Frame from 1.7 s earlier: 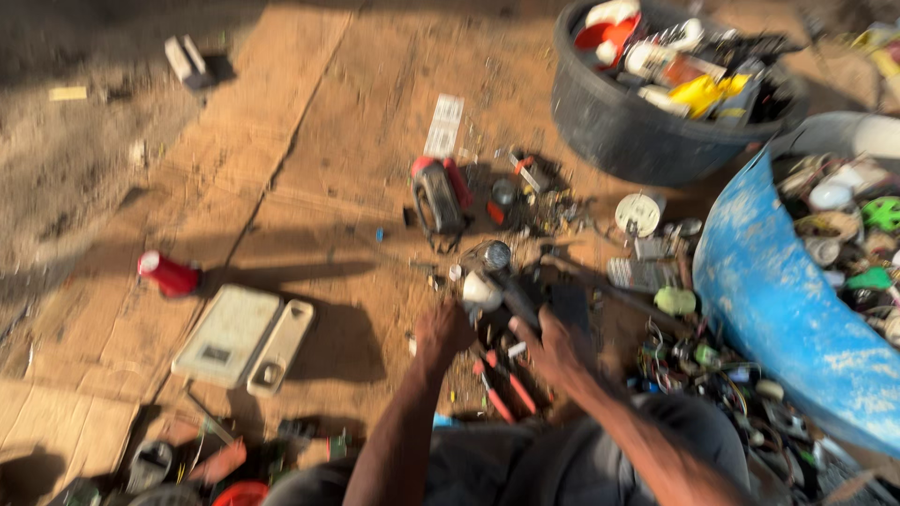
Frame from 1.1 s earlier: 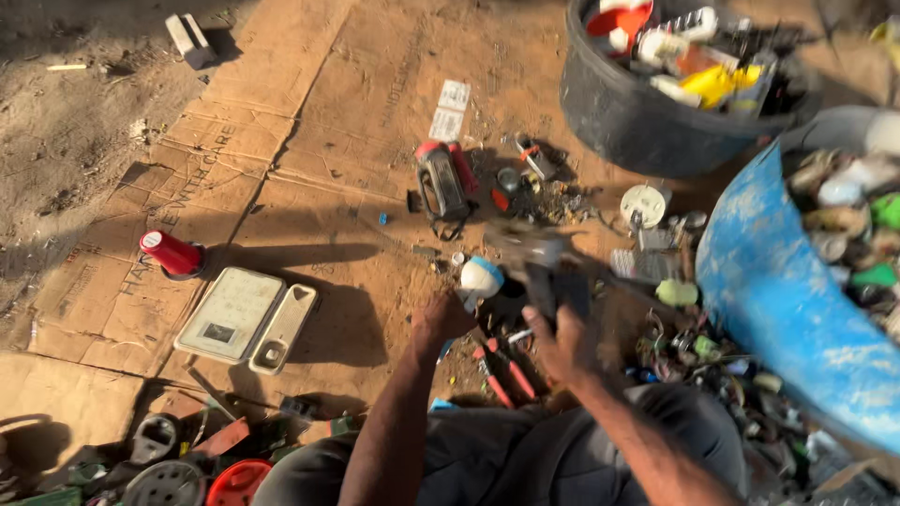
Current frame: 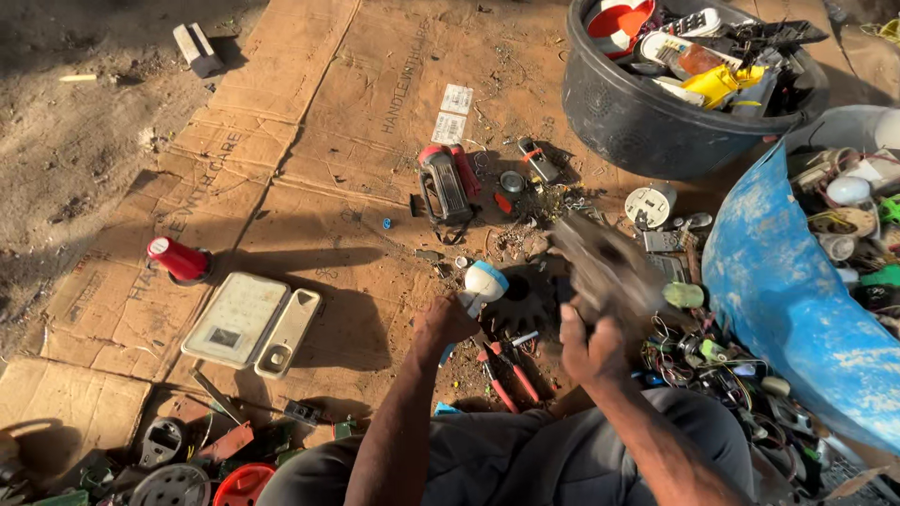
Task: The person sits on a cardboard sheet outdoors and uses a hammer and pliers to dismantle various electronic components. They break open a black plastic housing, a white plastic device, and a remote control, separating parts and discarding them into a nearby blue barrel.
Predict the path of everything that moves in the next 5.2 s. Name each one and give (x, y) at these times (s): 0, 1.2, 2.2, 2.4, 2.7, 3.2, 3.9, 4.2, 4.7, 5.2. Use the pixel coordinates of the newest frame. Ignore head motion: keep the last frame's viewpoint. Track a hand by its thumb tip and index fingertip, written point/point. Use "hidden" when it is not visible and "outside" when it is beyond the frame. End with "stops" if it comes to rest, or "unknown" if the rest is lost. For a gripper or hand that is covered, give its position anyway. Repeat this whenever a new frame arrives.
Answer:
metal hammer: (605, 274) (526, 305) (526, 305) (526, 305) (526, 305) (526, 305) (536, 315) (552, 301) (627, 246) (578, 257)
white and blue plastic torch: (482, 284) (508, 316) (684, 116) (663, 29) (619, 23) stops
black lantern housing with red rim: (444, 188) (444, 188) (444, 188) (444, 188) (444, 188) (435, 185) (474, 280) (481, 270) (508, 269) (506, 272)
left hand: (475, 310)/(469, 308) (483, 306)/(491, 288) (465, 286)/(441, 247) (468, 281)/(443, 244) (429, 259)/(419, 259) (375, 221)/(366, 220) (459, 278)/(448, 276) (468, 284)/(455, 273) (501, 283)/(488, 271) (505, 294)/(481, 252)
right hand: (567, 314)/(571, 311) (494, 351)/(529, 283) (670, 143)/(730, 118) (673, 73)/(712, 60) (511, 252)/(515, 247) (443, 207)/(458, 200) (530, 304)/(550, 297) (532, 312)/(535, 322) (582, 279)/(601, 275) (561, 301)/(573, 304)

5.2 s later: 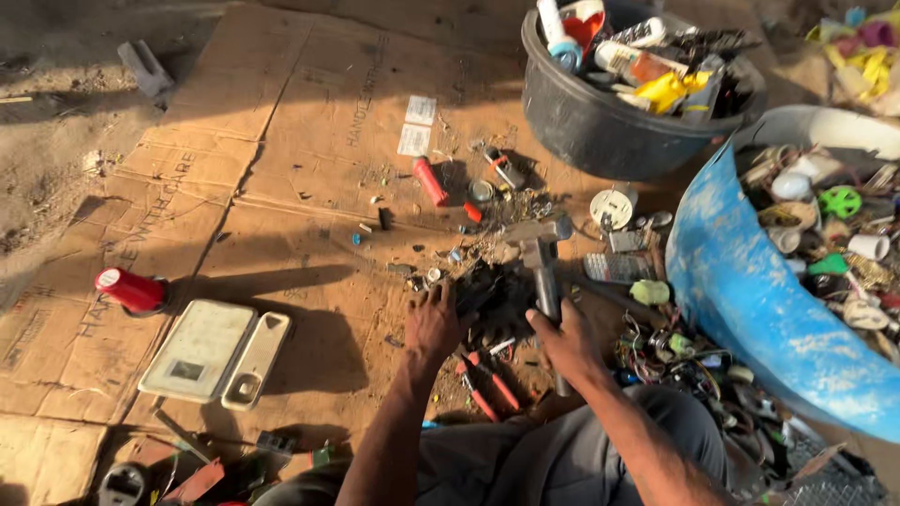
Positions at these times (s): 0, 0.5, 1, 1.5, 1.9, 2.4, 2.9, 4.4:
metal hammer: (544, 274) (509, 292) (492, 301) (503, 283) (528, 298) (540, 330) (537, 361) (537, 361)
black lantern housing with red rim: (475, 292) (469, 295) (462, 298) (466, 296) (464, 287) (454, 296) (454, 308) (468, 323)
left hand: (477, 314)/(449, 272) (481, 313)/(447, 273) (479, 322)/(437, 269) (475, 320)/(438, 269) (465, 321)/(430, 268) (434, 317)/(425, 276) (420, 297)/(414, 281) (439, 356)/(425, 312)
right hand: (531, 318)/(543, 319) (513, 338)/(529, 341) (501, 334)/(518, 335) (501, 318)/(513, 323) (524, 335)/(539, 337) (500, 341)/(519, 335) (497, 324)/(494, 318) (386, 382)/(377, 332)

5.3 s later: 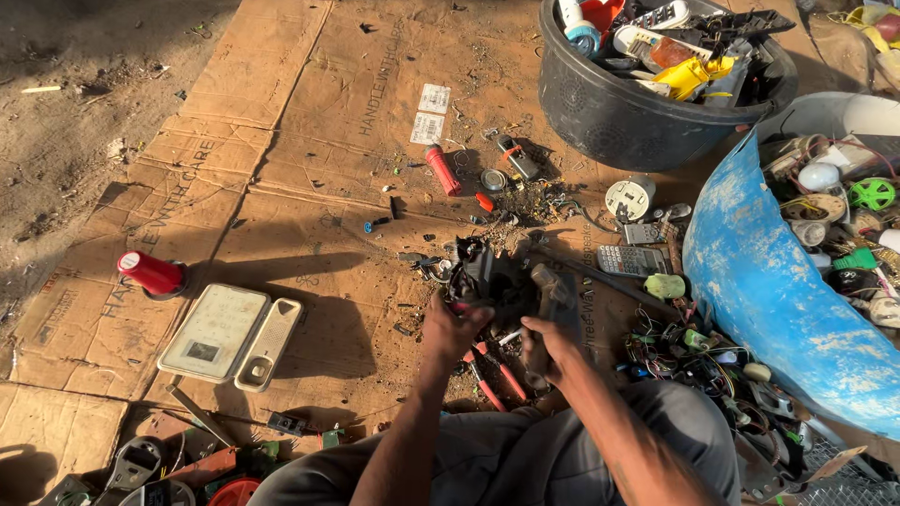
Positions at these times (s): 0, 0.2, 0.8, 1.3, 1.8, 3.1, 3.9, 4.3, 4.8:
metal hammer: (548, 312) (547, 274) (497, 288) (502, 287) (561, 310) (553, 321) stops
black lantern housing with red rim: (472, 281) (472, 279) (464, 293) (464, 301) (448, 295) (455, 362) (437, 335) (430, 330) (421, 321)
left hand: (489, 315)/(454, 304) (490, 314)/(442, 277) (488, 319)/(442, 279) (469, 334)/(438, 297) (425, 299)/(434, 281) (459, 347)/(469, 299) (445, 318)/(448, 312) (407, 289)/(393, 289) (391, 284)/(435, 284)
right hand: (523, 323)/(527, 334) (540, 318)/(554, 303) (507, 338)/(519, 302) (509, 323)/(527, 291) (527, 316)/(528, 322) (485, 355)/(487, 308) (460, 358)/(461, 365) (475, 337)/(467, 333) (470, 352)/(466, 328)

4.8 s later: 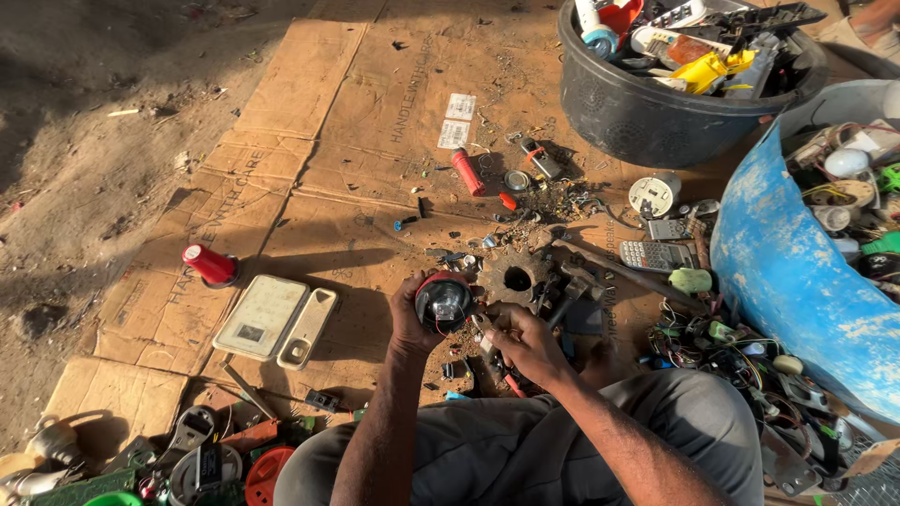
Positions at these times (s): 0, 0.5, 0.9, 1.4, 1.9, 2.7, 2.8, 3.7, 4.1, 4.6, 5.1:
black lantern housing with red rim: (443, 301) (456, 294) (452, 344) (452, 344) (452, 344) (452, 344) (452, 344) (452, 344) (452, 344) (477, 351) (512, 336)
black plastic casing piece: (490, 371) (490, 364) (542, 348) (475, 332) (474, 340) (483, 312) (477, 313) (392, 291) (347, 277) (432, 261) (531, 291)
small orange circuit board: hidden hidden hidden hidden hidden hidden hidden (411, 332) (132, 468) stops
left hand: (416, 269)/(457, 270) (467, 288)/(459, 275) (543, 377)/(530, 318) (485, 335)/(489, 292) (463, 333)/(484, 322) (489, 307)/(478, 286) (484, 306)/(472, 293) (368, 274)/(354, 276) (338, 270)/(302, 287) (437, 270)/(399, 233) (424, 280)/(440, 273)
right hand: (489, 336)/(486, 314) (520, 307)/(508, 291) (573, 277)/(567, 270) (640, 250)/(635, 260) (521, 328)/(520, 295) (500, 331)/(506, 322) (514, 332)/(508, 329) (423, 346)/(422, 332) (419, 354)/(436, 294) (480, 378)/(491, 295) (534, 334)/(518, 326)

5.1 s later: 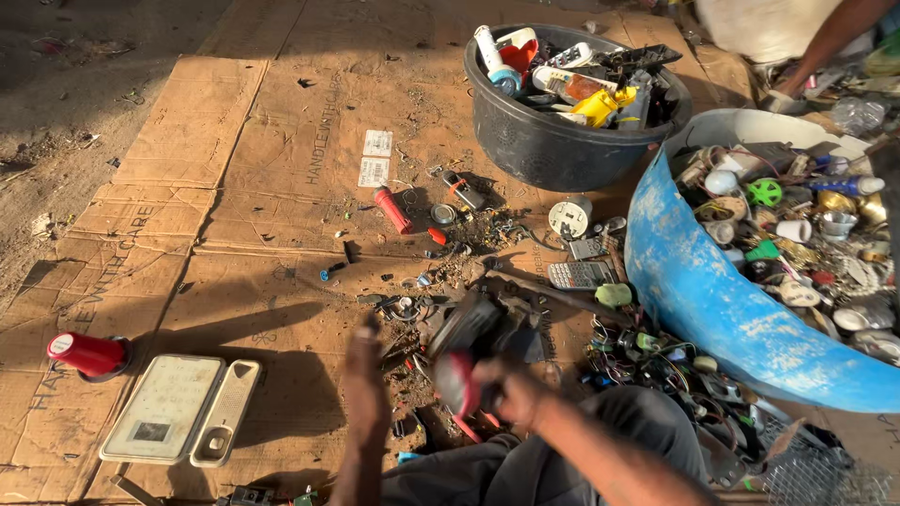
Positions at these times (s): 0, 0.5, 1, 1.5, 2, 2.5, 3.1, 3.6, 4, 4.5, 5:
metal hammer: (498, 336) (498, 336) (498, 336) (498, 336) (498, 336) (498, 336) (498, 336) (510, 333) (530, 326) (538, 328) (538, 328)
black lantern housing with red rim: (458, 377) (526, 58) (534, 99) stops
red-handled pliers: (454, 398) (454, 398) (454, 398) (454, 398) (454, 398) (454, 398) (454, 398) (454, 398) (461, 399) (450, 377) (355, 327)
black plastic casing piece: (471, 326) (564, 41) hidden hidden hidden hidden hidden hidden hidden hidden hidden
left hand: (358, 334)/(374, 319) (362, 313)/(358, 305) (328, 308)/(320, 306) (311, 356)/(298, 346) (326, 321)/(322, 319) (414, 324)/(413, 320) (380, 359)/(368, 355) (431, 410)/(433, 406) (461, 430)/(459, 415) (466, 416)/(468, 404) (324, 325)/(341, 325)
right hand: (479, 370)/(462, 362) (521, 121)/(522, 117) (517, 273)/(515, 264) (465, 366)/(466, 343) (458, 327)/(460, 318) (519, 261)/(512, 258) (460, 355)/(452, 332) (488, 369)/(514, 324) (544, 330)/(540, 320) (500, 381)/(494, 372) (454, 381)/(465, 368)

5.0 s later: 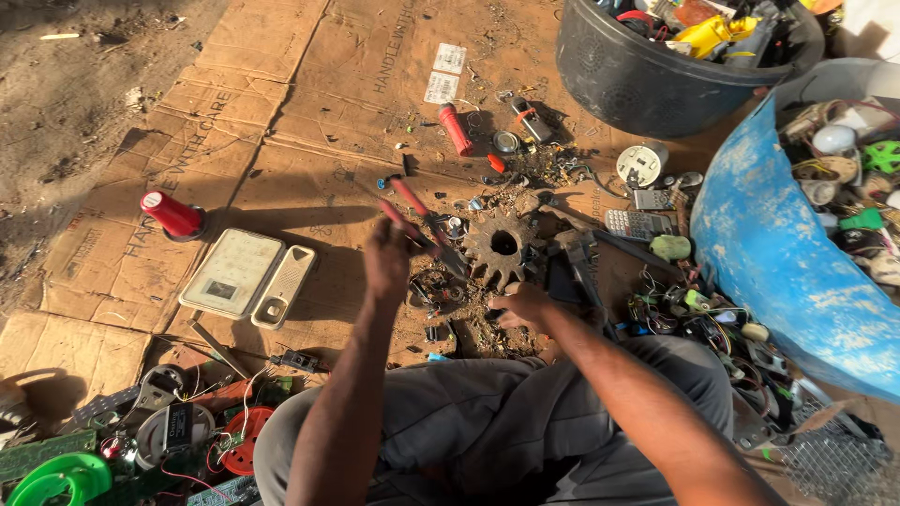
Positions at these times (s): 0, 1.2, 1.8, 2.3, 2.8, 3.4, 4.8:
red-handled pliers: (419, 228) (340, 200) (321, 195) (333, 210) (356, 209) (337, 193) (332, 226)
small orange plastic piece: (496, 162) (496, 162) (459, 200) (433, 221) (433, 221) (432, 227) (422, 306)
left hand: (395, 216)/(409, 221) (347, 225)/(345, 220) (312, 215)/(311, 212) (326, 224)/(322, 221) (339, 237)/(340, 238) (335, 223)/(331, 222) (368, 224)/(357, 213)
right hand: (496, 302)/(508, 296) (470, 252)/(481, 241) (452, 217)/(459, 191) (562, 167)/(573, 160) (510, 194)/(516, 176) (441, 232)/(450, 221) (445, 251)/(447, 255)

